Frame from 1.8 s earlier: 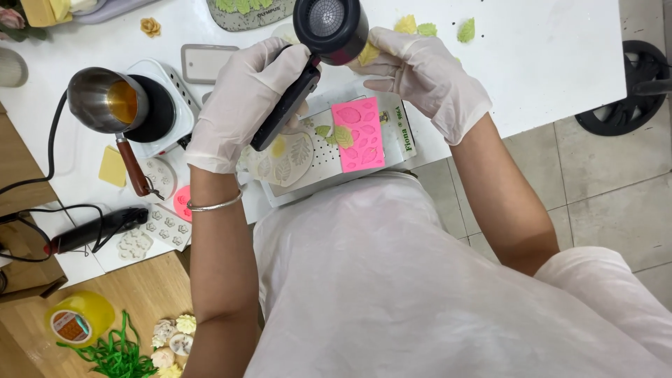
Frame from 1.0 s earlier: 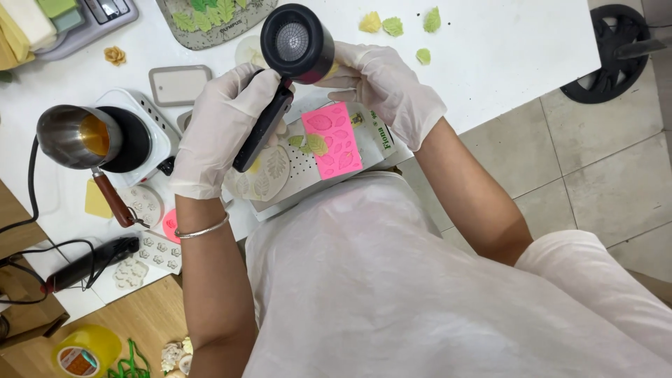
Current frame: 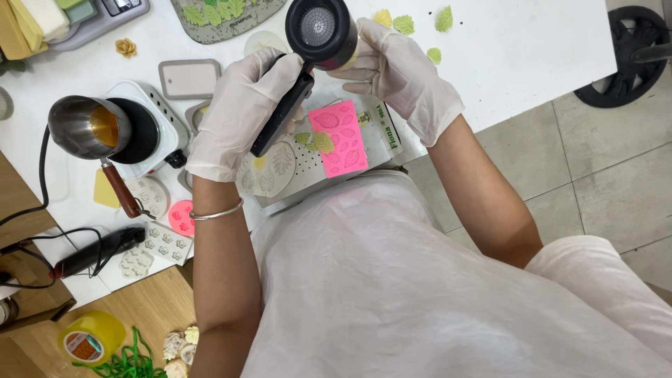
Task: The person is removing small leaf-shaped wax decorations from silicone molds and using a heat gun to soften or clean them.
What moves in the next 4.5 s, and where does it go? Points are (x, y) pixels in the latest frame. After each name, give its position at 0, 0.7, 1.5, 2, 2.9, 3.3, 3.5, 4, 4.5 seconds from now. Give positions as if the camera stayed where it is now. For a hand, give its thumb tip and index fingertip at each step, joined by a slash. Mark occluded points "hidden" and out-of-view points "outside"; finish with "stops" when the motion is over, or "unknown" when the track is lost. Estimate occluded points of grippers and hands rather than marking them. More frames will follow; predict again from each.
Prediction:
black heat gun: (304, 65) (296, 62) (307, 66) (325, 88) (351, 125) (356, 127) (356, 123) stops
left hand: (295, 57)/(302, 78) (285, 51)/(296, 71) (297, 57)/(308, 78) (322, 102)/(320, 88) (335, 150)/(341, 115) (342, 154)/(343, 116) (339, 152)/(343, 112) (340, 151)/(336, 123) (336, 150)/(337, 116)
right hand: (365, 21)/(339, 43) (366, 23)/(343, 38) (362, 30)/(353, 35) (370, 19)/(353, 36) (364, 30)/(343, 43) (362, 37)/(336, 55) (359, 41)/(331, 61) stops

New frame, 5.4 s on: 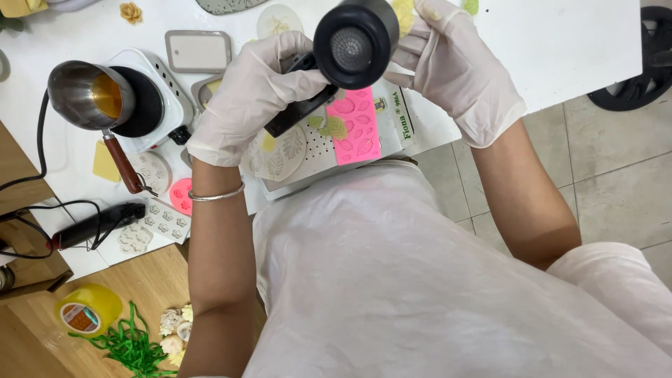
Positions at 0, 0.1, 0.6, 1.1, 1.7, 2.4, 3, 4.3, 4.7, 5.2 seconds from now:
black heat gun: (336, 63) (336, 59) (358, 35) (404, 3) (404, 2) (401, 8) (401, 9) (405, 4) outside outside
yellow wax leaf: (403, 16) (407, 14) (429, 12) (438, 11) (439, 10) (437, 22) (433, 27) (456, 37) (471, 13) (471, 13)
left hand: (332, 75)/(329, 63) (331, 64)/(333, 56) (353, 24)/(354, 48) outside/(398, 10) outside/(394, 7) outside/(394, 16) outside/(395, 17) outside/(400, 14) outside (447, 24)/outside
right hand: (428, 0)/(395, 18) outside/(397, 19) outside/(397, 9) outside/(409, 11) (442, 14)/(429, 35) (438, 30)/(418, 41) (428, 40)/(411, 49) (454, 51)/(450, 60) (497, 3)/outside outside

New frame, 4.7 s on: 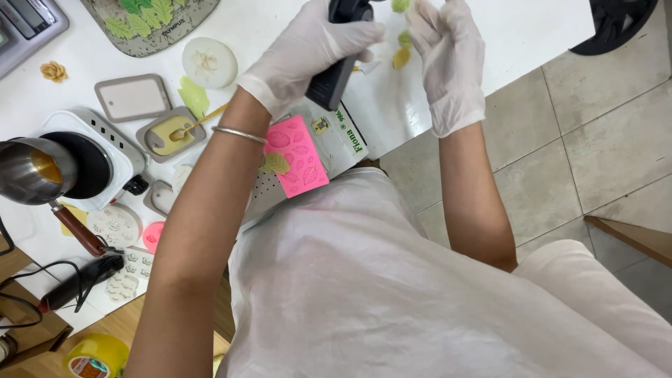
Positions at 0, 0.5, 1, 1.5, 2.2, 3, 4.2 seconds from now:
black heat gun: (344, 31) (364, 25) (388, 50) (367, 45) (337, 48) (354, 33) (441, 36)
yellow wax leaf: (401, 57) (401, 57) (401, 57) (401, 57) outside hidden (271, 110)
white silicone leaf mold: (184, 178) (184, 178) (184, 178) (184, 178) (184, 178) (184, 178) (202, 189)
serrated yellow wax leaf: (231, 180) (231, 180) (231, 180) (231, 180) (231, 180) (231, 180) (187, 199)
left hand: (377, 31)/(371, 20) (387, 56)/(365, 21) (412, 90)/(396, 45) (393, 79)/(368, 65) (367, 81)/(346, 64) (389, 54)/(360, 43) (192, 186)/(197, 183)
right hand: (448, 7)/(437, 2) outside (377, 15)/outside (427, 30)/(437, 24) outside (423, 17)/(418, 9) (408, 64)/(436, 40)

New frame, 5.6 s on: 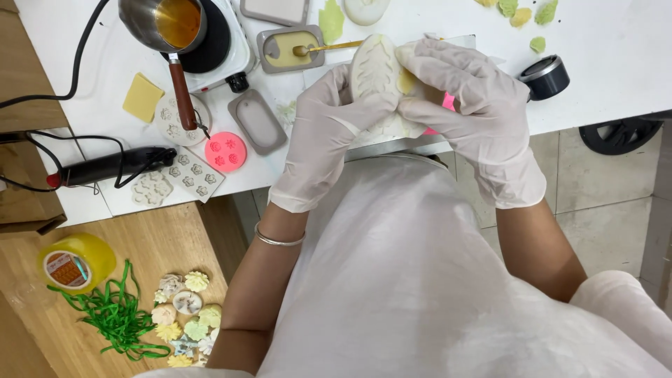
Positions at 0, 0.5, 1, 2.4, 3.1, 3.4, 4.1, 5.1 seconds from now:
black heat gun: (540, 81) (540, 81) (540, 81) (540, 81) (540, 81) (540, 81) (525, 94) (613, 25)
white silicone leaf mold: (385, 88) (388, 91) (392, 95) (374, 107) (390, 108) (356, 98) stops
serrated yellow wax leaf: (406, 81) (406, 82) (411, 75) (450, 59) (483, 77) (511, 69) (529, 19) outside
left hand: (386, 100)/(383, 71) (385, 105)/(381, 75) (385, 104)/(380, 80) (362, 110)/(360, 93) (418, 73)/(414, 46) (521, 83)/(518, 50) (538, 0)/outside outside
right hand: (400, 108)/(413, 59) (408, 97)/(411, 70) (428, 74)/(416, 68) (480, 47)/(446, 50) (514, 57)/(491, 55) (540, 55)/(525, 58) (504, 93)/(514, 105) (555, 58)/(608, 62)

